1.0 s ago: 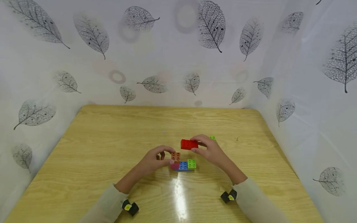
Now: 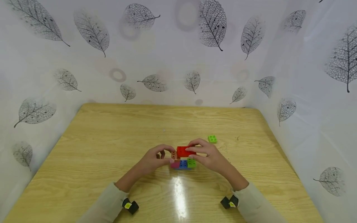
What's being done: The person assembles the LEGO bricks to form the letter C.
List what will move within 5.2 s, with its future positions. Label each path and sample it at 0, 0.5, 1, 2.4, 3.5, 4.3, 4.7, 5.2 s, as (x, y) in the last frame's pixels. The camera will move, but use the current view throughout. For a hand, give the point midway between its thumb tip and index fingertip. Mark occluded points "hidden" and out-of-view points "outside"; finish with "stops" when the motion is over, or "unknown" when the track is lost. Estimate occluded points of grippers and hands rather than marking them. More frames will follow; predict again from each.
small lime green LEGO brick: (213, 139) (213, 139) (213, 139) (213, 139) (212, 139) (212, 139) (211, 140) (200, 147)
right hand: (188, 154) (187, 158) (187, 159) (185, 156) (210, 136) (212, 140) (211, 141) (201, 150)

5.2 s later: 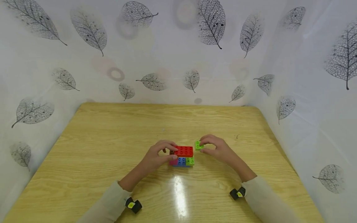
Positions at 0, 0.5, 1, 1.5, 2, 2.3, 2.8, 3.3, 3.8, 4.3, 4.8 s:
long red LEGO brick: (184, 151) (184, 151) (184, 151) (184, 151) (184, 151) (184, 151) (184, 151) (184, 151) (184, 151) (183, 144) (182, 133)
small lime green LEGO brick: (199, 146) (196, 152) (195, 155) (195, 155) (195, 155) (195, 155) (196, 155) (195, 154) (195, 154) (193, 148) (189, 138)
blue, pink, orange and green LEGO assembly: (178, 161) (178, 161) (178, 161) (178, 161) (178, 161) (178, 161) (178, 161) (178, 161) (179, 161) (178, 158) (176, 153)
left hand: (176, 155) (177, 155) (177, 155) (177, 156) (178, 155) (178, 156) (179, 155) (176, 153) (171, 157) (172, 149) (171, 138)
right hand: (200, 149) (196, 157) (194, 159) (193, 159) (194, 159) (194, 159) (194, 158) (195, 157) (195, 158) (194, 149) (190, 137)

